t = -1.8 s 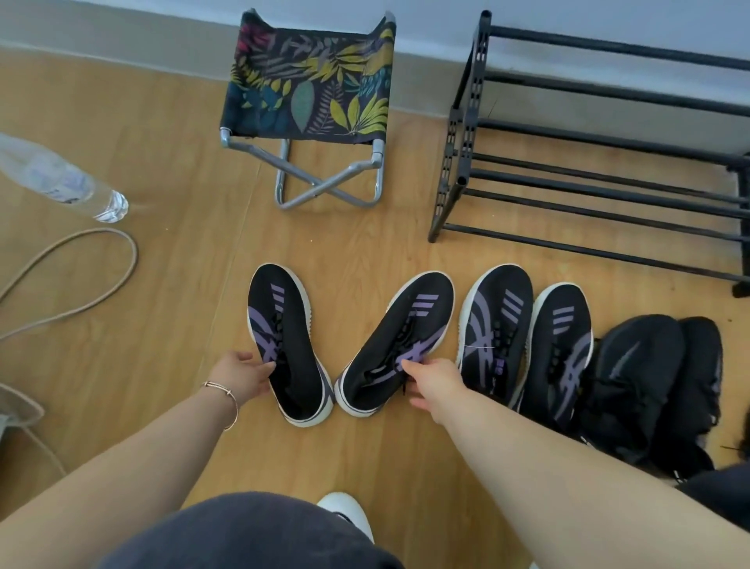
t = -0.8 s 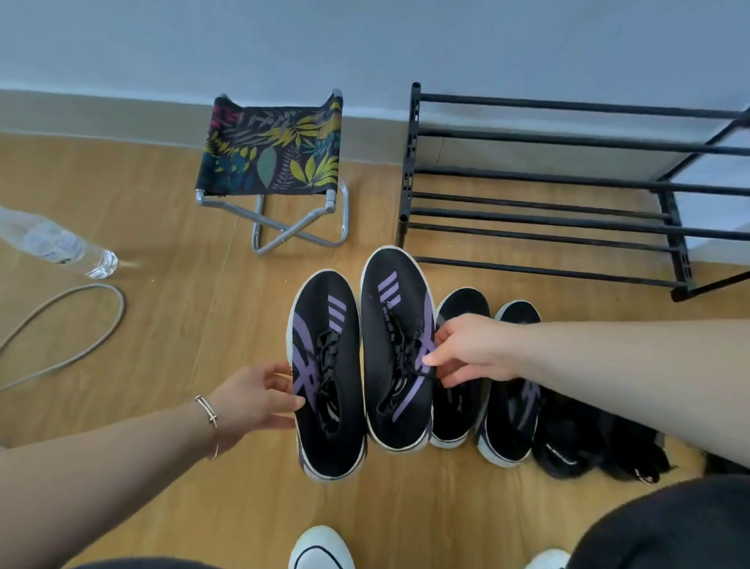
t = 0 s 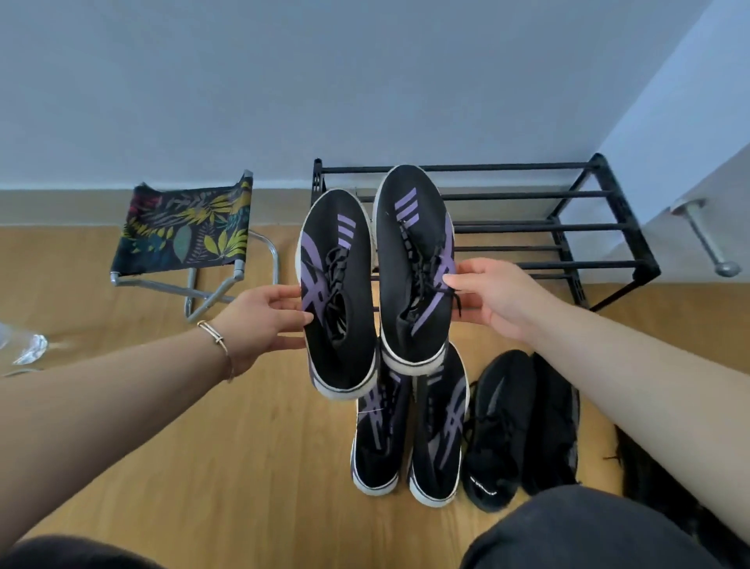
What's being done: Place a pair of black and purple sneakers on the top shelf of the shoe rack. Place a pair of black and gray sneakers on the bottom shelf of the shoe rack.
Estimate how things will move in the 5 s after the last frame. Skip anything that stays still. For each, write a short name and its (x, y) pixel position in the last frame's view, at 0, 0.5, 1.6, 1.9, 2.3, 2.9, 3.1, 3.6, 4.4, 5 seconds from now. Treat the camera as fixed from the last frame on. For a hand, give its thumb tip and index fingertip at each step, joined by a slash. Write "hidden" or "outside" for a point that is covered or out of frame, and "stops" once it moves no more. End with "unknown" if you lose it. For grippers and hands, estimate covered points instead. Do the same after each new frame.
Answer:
black and purple sneaker: (339, 293) (350, 230) (361, 207) stops
black and purple sneaker: (414, 270) (418, 226) (420, 204) stops
black and gray sneaker: (381, 422) (381, 422) (381, 422) (381, 422) (381, 422) (381, 422) (381, 422) (377, 404) (369, 398) (372, 344)
black and gray sneaker: (439, 425) (439, 425) (439, 425) (439, 425) (439, 425) (439, 425) (439, 425) (431, 406) (421, 400) (426, 343)
left hand: (310, 320)/(304, 294) (328, 248)/(336, 243) (345, 225)/(339, 204) (361, 254)/(349, 221) (375, 346)/(356, 300) (360, 425)/(347, 403) (365, 429)/(354, 419) (362, 432)/(351, 414) (354, 426)/(346, 408) (355, 371)/(351, 354)
right hand: (444, 280)/(436, 277) (443, 227)/(440, 228) (440, 205)/(440, 202) (435, 251)/(443, 216) (442, 344)/(455, 308) (447, 428)/(474, 422) (447, 433)/(472, 426) (440, 419)/(455, 414) (433, 424)/(441, 410) (441, 366)/(447, 351)

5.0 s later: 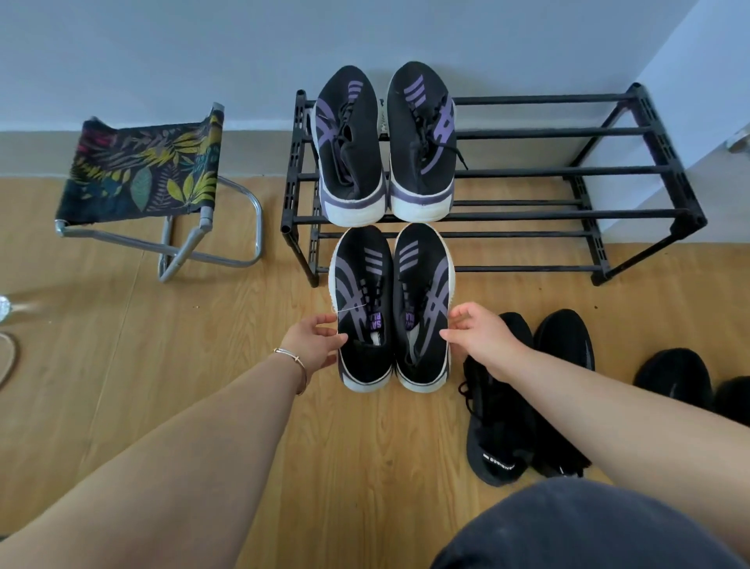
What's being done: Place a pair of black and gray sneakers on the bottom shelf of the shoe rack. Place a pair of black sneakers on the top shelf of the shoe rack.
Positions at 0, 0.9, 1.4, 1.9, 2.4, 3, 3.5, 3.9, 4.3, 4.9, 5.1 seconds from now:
black and gray sneaker: (362, 309) (360, 291) (363, 270) (355, 254) (352, 252) stops
black and gray sneaker: (423, 307) (417, 292) (421, 270) (410, 251) (403, 250) (407, 235) stops
left hand: (344, 338)/(339, 320) (350, 347)/(338, 339) (352, 309)/(343, 305) (342, 277)/(329, 264) (338, 274)/(328, 253) (371, 296)/(359, 258) (452, 303)/(432, 251) (510, 332)/(486, 284) (497, 377)/(468, 354) (485, 389)/(464, 378) (486, 393)/(472, 383)
right hand: (441, 333)/(447, 317) (420, 347)/(433, 334) (436, 302)/(445, 294) (422, 273)/(432, 255) (415, 269)/(426, 246) (437, 296)/(439, 262) (539, 313)/(552, 268) (635, 356)/(655, 313) (600, 405)/(610, 390) (574, 402)/(573, 407) (574, 404)/(573, 409)

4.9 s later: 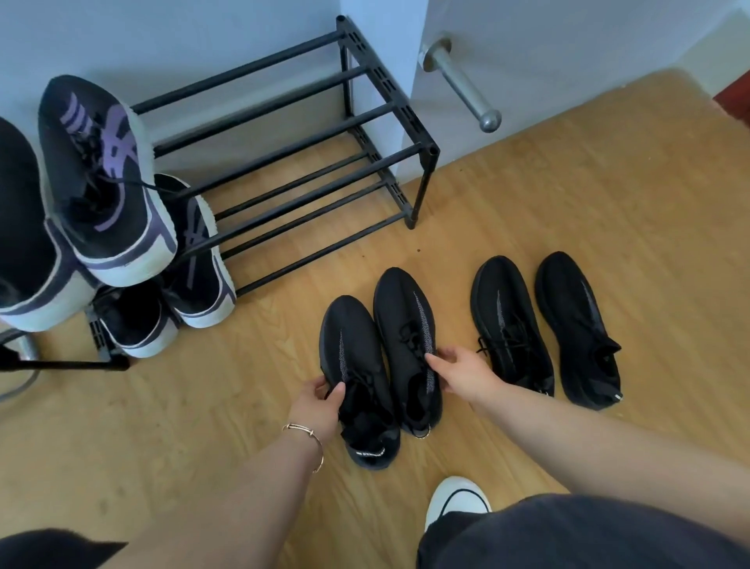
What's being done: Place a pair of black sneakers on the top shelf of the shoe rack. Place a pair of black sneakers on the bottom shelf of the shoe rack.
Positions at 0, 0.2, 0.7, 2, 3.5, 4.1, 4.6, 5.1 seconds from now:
black sneaker: (360, 381) (362, 382) (355, 361) (273, 177) (237, 129) stops
black sneaker: (408, 351) (410, 351) (420, 350) (345, 147) (304, 95) stops
left hand: (344, 386)/(329, 380) (347, 388)/(336, 381) (337, 368)/(329, 357) (241, 167)/(247, 177) (278, 199)/(235, 180) (268, 210)/(231, 190) (344, 258)/(293, 197) (450, 294)/(422, 228)
right hand: (425, 354)/(434, 352) (425, 356)/(432, 357) (442, 357)/(444, 355) (359, 126)/(366, 144) (340, 163)/(335, 108) (351, 180)/(358, 146) (460, 253)/(465, 184) (593, 315)/(622, 260)

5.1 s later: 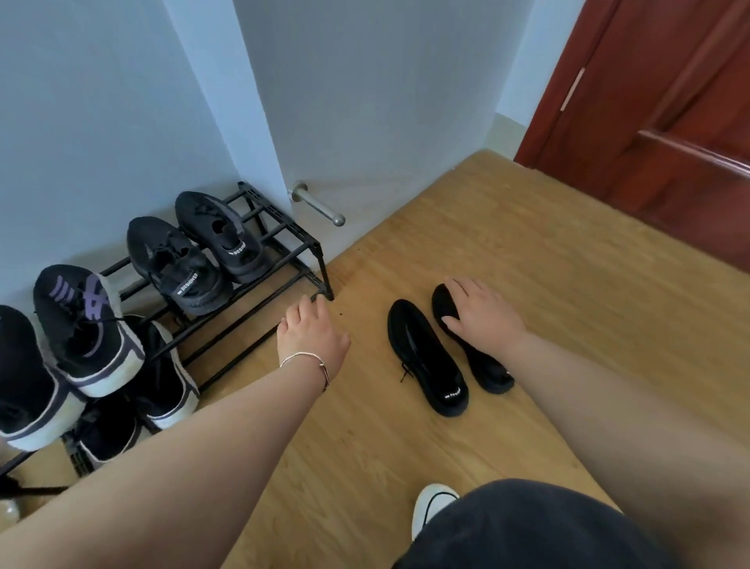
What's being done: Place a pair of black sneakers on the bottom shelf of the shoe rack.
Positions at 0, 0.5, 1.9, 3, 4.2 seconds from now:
black sneaker: (428, 358) (428, 358) (366, 379) (292, 416) (274, 380)
black sneaker: (472, 343) (472, 343) (408, 361) (333, 387) (310, 344)
left hand: (347, 329)/(317, 293) (406, 357)/(380, 346) (356, 394)/(358, 398) (290, 439)/(284, 438) (278, 418)/(274, 419)
right hand: (444, 315)/(449, 276) (498, 329)/(515, 322) (423, 364)/(427, 371) (353, 405)/(356, 397) (345, 371)/(343, 364)

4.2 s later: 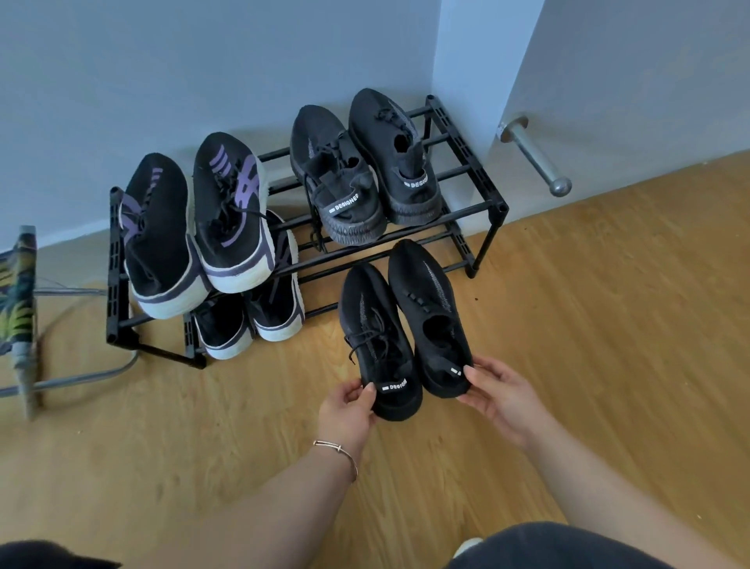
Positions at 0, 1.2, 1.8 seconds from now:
black sneaker: (379, 341) (375, 285) (381, 270)
black sneaker: (430, 318) (421, 266) (421, 254)
left hand: (371, 387)/(364, 382) (379, 314)/(361, 307) (375, 279)/(366, 278)
right hand: (464, 372)/(461, 360) (439, 297)/(452, 284) (430, 267)/(437, 250)

